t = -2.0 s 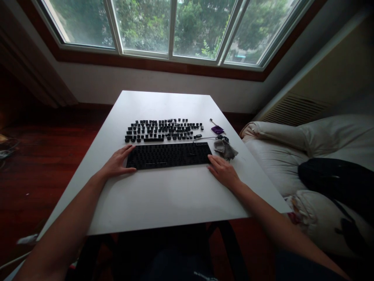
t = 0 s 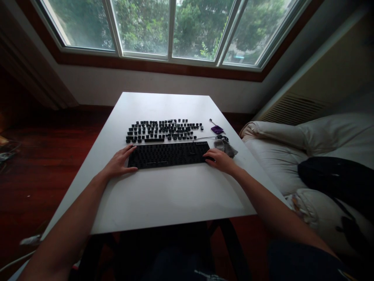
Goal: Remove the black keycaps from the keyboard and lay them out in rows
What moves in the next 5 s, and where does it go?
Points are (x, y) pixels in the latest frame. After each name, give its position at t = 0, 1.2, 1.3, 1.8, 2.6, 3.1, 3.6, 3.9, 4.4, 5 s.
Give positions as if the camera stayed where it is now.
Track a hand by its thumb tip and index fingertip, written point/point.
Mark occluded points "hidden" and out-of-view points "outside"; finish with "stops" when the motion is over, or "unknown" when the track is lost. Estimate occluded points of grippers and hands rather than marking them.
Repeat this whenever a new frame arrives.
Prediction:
small black keycap: (195, 137) (195, 137) (195, 137) (195, 137) (198, 158) hidden hidden hidden hidden hidden
right hand: (207, 160)/(203, 158) (197, 166)/(196, 152) (198, 161)/(197, 150) (195, 138)/(195, 136) (198, 159)/(197, 158) (198, 160)/(196, 157) (197, 167)/(195, 155) (198, 162)/(195, 154) (191, 138)/(191, 134) (192, 141)/(190, 138)

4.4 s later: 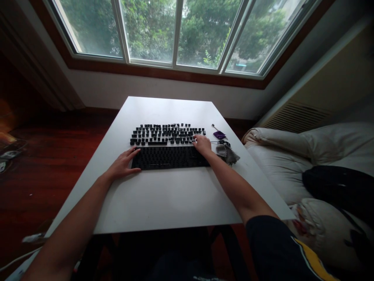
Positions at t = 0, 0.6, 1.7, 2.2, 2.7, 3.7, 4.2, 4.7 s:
small black keycap: (194, 140) (194, 144) (202, 160) (196, 162) (196, 162) hidden hidden hidden
right hand: (194, 142)/(194, 139) (194, 145)/(193, 142) (202, 161)/(203, 160) (196, 163)/(197, 162) (196, 163)/(196, 162) (197, 165)/(194, 164) (191, 142)/(191, 140) (192, 147)/(191, 144)

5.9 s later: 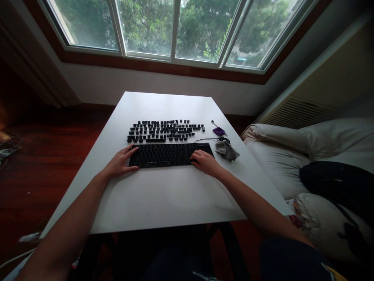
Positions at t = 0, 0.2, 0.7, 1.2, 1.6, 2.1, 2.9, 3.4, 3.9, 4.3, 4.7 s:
small black keycap: (185, 139) (185, 139) (185, 139) (185, 139) (185, 139) (184, 141) (186, 159) hidden hidden hidden hidden
small black keycap: (181, 139) (181, 139) (181, 139) (181, 139) (181, 139) (181, 139) (181, 139) (181, 139) (181, 139) (181, 137) (181, 150)
right hand: (193, 162)/(191, 161) (193, 163)/(190, 159) (185, 167)/(186, 151) (185, 164)/(184, 152) (188, 140)/(187, 138) (186, 143)/(184, 142) (188, 162)/(186, 161) (188, 162)/(186, 161) (186, 143)/(185, 141) (182, 140)/(181, 138) (183, 153)/(181, 152)

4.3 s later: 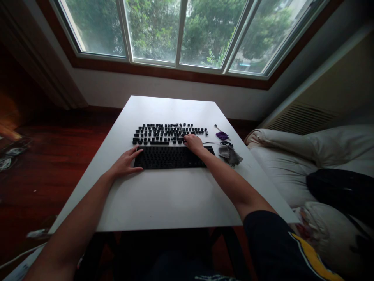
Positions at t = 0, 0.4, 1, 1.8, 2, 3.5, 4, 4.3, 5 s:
small black keycap: (185, 140) (185, 153) (186, 163) hidden hidden hidden hidden hidden hidden
small black keycap: (179, 141) (179, 141) (179, 141) (179, 141) (181, 142) (182, 157) (182, 162) hidden hidden
right hand: (186, 143)/(185, 141) (187, 156)/(185, 155) (187, 165)/(187, 164) (186, 153)/(185, 153) (182, 144)/(181, 142) (184, 160)/(182, 158) (183, 165)/(181, 164) stops

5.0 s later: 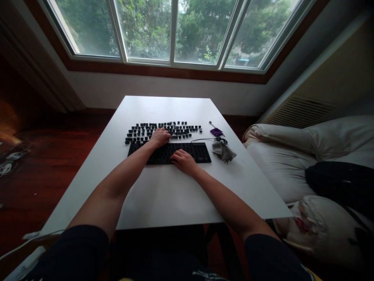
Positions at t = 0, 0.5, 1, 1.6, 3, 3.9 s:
small black keycap: (168, 139) (166, 140) (166, 156) (169, 158) (169, 159) hidden
left hand: (169, 141)/(170, 140) (167, 142)/(168, 139) (164, 158)/(165, 157) (168, 160)/(169, 160) (169, 159)/(169, 159) (157, 142)/(157, 143)

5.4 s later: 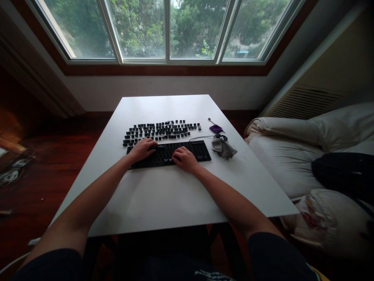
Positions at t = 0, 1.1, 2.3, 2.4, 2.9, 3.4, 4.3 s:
black spacebar keycap: (150, 148) (157, 162) (154, 163) stops
small black keycap: (125, 144) (125, 144) hidden hidden (136, 143) (132, 152) (134, 153)
left hand: (155, 149)/(158, 147) (153, 163)/(156, 161) (137, 144)/(139, 143) (138, 144)/(139, 143) (138, 143)/(140, 143) (134, 152)/(138, 150) (136, 154)/(139, 149)

